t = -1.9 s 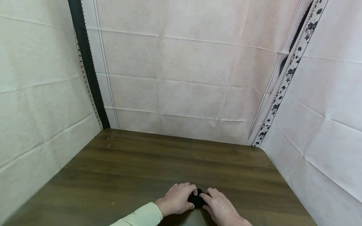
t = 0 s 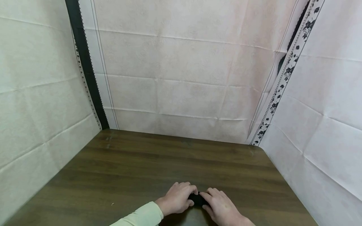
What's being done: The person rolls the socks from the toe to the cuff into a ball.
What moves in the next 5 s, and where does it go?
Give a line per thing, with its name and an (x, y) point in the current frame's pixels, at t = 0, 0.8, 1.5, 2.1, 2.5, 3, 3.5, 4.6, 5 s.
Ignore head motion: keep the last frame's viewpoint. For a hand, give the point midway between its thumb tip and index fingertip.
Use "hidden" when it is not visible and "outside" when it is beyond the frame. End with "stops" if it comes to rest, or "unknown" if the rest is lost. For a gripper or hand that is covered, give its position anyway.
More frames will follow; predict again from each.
black socks: (197, 200) (196, 200) (199, 199) (198, 199) (198, 199) (199, 199) (199, 199) (202, 188) (202, 186)
left hand: (195, 201) (195, 202) (195, 198) (195, 198) (197, 202) (196, 201) (195, 201) (197, 191) (194, 186)
right hand: (200, 201) (199, 200) (199, 201) (199, 201) (198, 202) (198, 202) (198, 201) (200, 192) (201, 189)

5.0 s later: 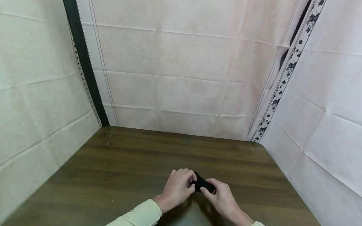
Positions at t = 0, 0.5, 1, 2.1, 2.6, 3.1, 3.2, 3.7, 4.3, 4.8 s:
black socks: (201, 183) (201, 180) (202, 180) (201, 180) (202, 177) (200, 176) stops
left hand: (194, 184) (193, 181) (192, 177) (195, 174) (195, 179) (194, 173) (194, 173) (193, 173) (193, 172) (191, 174)
right hand: (200, 186) (202, 183) (202, 185) (201, 184) (204, 180) (204, 179) (203, 179) (199, 180) (200, 176) (201, 177)

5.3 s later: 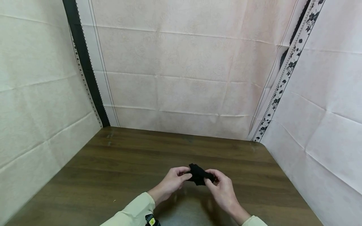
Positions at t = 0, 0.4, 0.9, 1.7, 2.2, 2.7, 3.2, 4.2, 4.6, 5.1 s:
black socks: (199, 175) (198, 175) (198, 176) (197, 177) (196, 179) (194, 181) (194, 181) (198, 180) (200, 178) (200, 178)
left hand: (192, 172) (192, 172) (191, 172) (189, 173) (189, 173) (188, 173) (188, 176) (193, 181) (192, 179) (191, 179)
right hand: (203, 176) (204, 176) (204, 176) (202, 177) (201, 179) (199, 181) (197, 180) (202, 175) (208, 173) (210, 175)

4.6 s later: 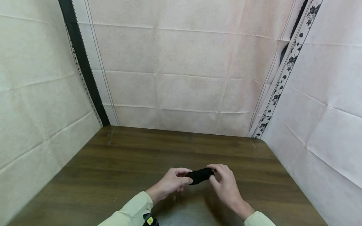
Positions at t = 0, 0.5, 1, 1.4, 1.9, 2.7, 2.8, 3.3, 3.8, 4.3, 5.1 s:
black socks: (200, 176) (200, 176) (199, 177) (197, 180) (196, 180) (196, 183) (196, 183) (194, 181) stops
left hand: (193, 177) (191, 177) (190, 178) (189, 178) (189, 179) (190, 180) (190, 180) (189, 179) (187, 179) (187, 182) (184, 182)
right hand: (208, 171) (210, 172) (209, 174) (207, 178) (206, 178) (204, 177) (204, 176) (203, 181) (201, 177) (204, 173) (203, 176)

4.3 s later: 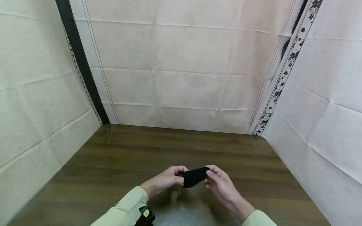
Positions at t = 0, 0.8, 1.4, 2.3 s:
black socks: (193, 177) (192, 178) (192, 182) (185, 180)
left hand: (187, 180) (184, 181) (186, 175) (183, 168)
right hand: (204, 171) (203, 175) (202, 177) (193, 184)

